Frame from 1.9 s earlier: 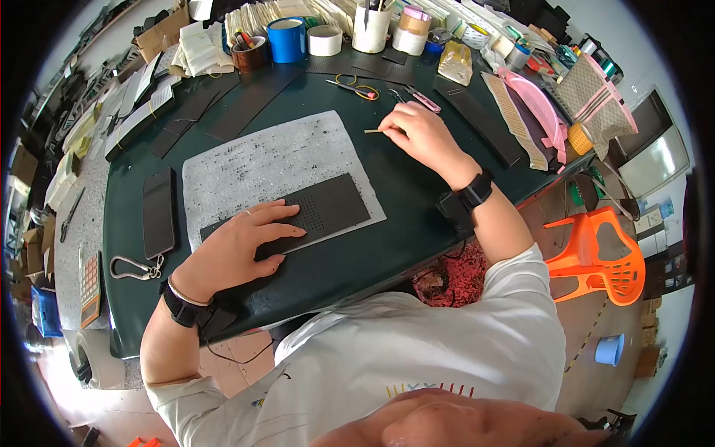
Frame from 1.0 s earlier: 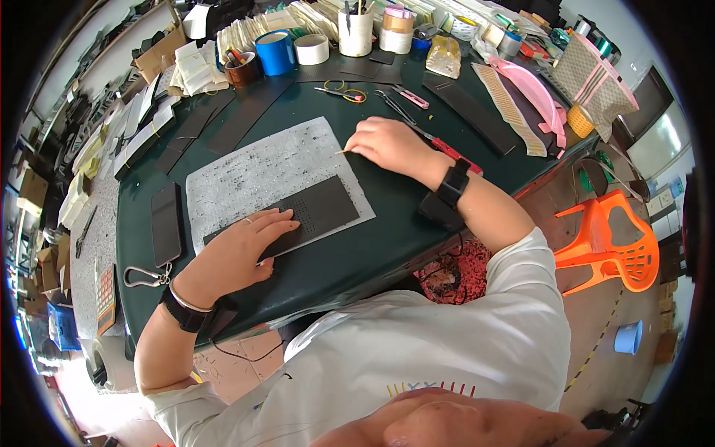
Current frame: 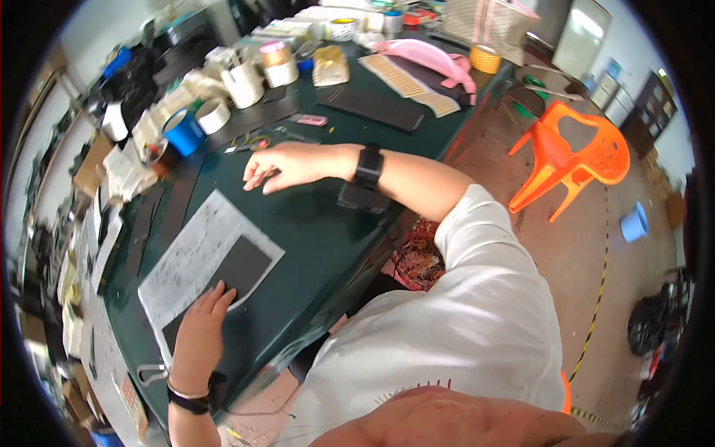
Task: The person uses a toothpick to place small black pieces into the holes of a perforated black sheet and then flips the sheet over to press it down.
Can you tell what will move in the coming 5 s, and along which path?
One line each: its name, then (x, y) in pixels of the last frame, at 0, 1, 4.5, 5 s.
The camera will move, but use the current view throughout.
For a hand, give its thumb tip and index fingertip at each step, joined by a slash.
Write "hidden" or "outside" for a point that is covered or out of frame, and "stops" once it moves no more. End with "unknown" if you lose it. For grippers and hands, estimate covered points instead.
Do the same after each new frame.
wooden toothpick: (256, 179) (257, 267) hidden (249, 262)
left hand: (216, 324)/(231, 294) (244, 309)/(238, 287) unknown
right hand: (256, 187)/(250, 182) (260, 267)/(255, 261) unknown

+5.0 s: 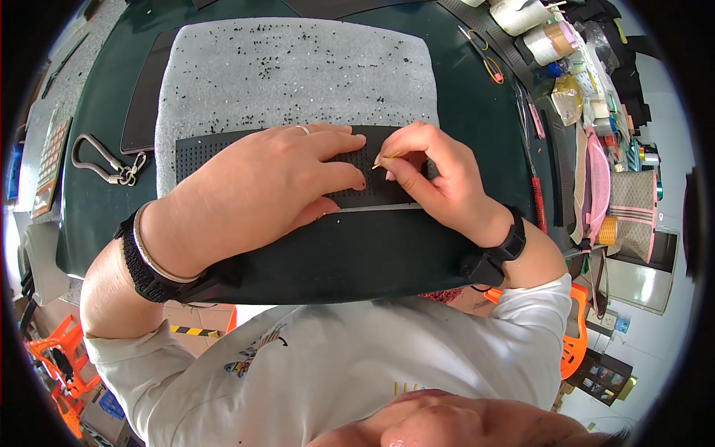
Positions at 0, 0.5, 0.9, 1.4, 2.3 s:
wooden toothpick: (385, 161) (386, 150) (381, 146) (390, 163) (389, 154)
perforated black sheet: hidden (302, 168) (302, 168) (304, 182) (303, 183)
right hand: (391, 164)/(388, 155) (389, 154)/(390, 146) (382, 152)/(384, 142) (391, 165)/(394, 154) (390, 160)/(392, 149)

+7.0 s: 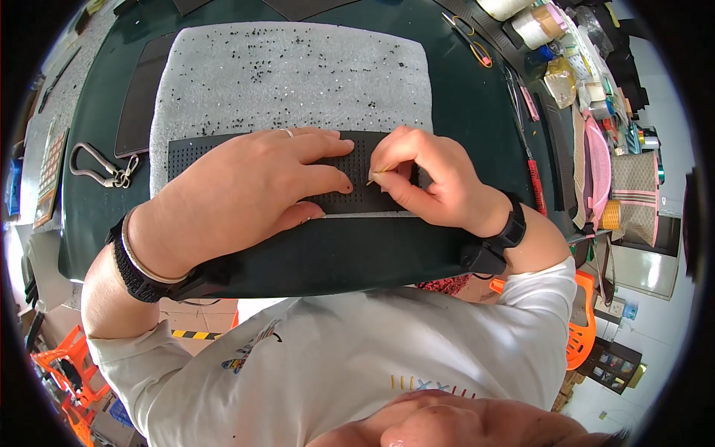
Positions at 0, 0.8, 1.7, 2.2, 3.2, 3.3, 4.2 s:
wooden toothpick: (378, 174) (376, 186) (380, 185) (380, 191) (377, 188) (378, 186) (378, 163)
right hand: (378, 180)/(380, 170) (378, 190)/(381, 181) (381, 189)/(383, 181) (382, 194)/(383, 184) (380, 190)/(380, 184) (379, 189)/(380, 183) (382, 169)/(381, 159)

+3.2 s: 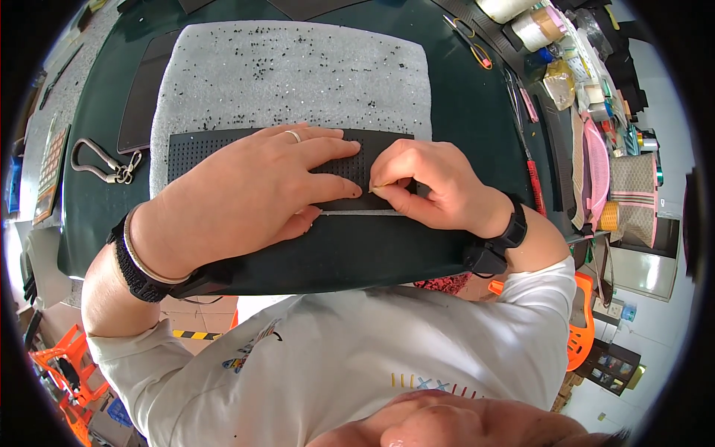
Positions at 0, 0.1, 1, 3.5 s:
wooden toothpick: (380, 187) (381, 184) (382, 162) (383, 144)
right hand: (383, 188)/(383, 183) (382, 188)/(383, 181) (385, 168)/(384, 158) (386, 146)/(389, 137)

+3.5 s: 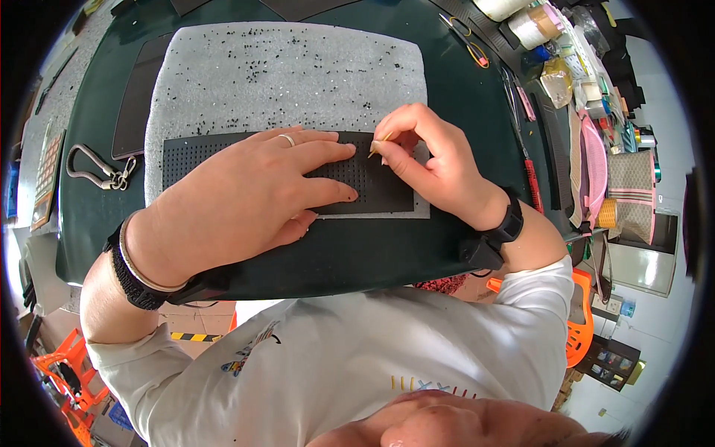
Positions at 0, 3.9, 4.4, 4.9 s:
wooden toothpick: (379, 145) (378, 187) (381, 178) (380, 185)
right hand: (381, 148)/(385, 139) (381, 190)/(384, 183) (382, 182)/(388, 174) (381, 189)/(385, 181)

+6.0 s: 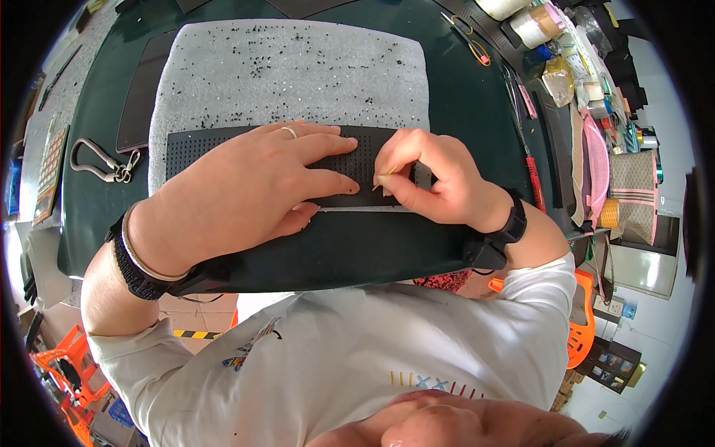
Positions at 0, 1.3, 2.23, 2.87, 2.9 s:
wooden toothpick: (383, 180) (435, 142) (396, 167) (377, 191) (377, 191)
right hand: (383, 184)/(387, 175) (426, 130)/(436, 128) (398, 168)/(402, 154) (383, 190)/(385, 183) (383, 191)/(385, 184)

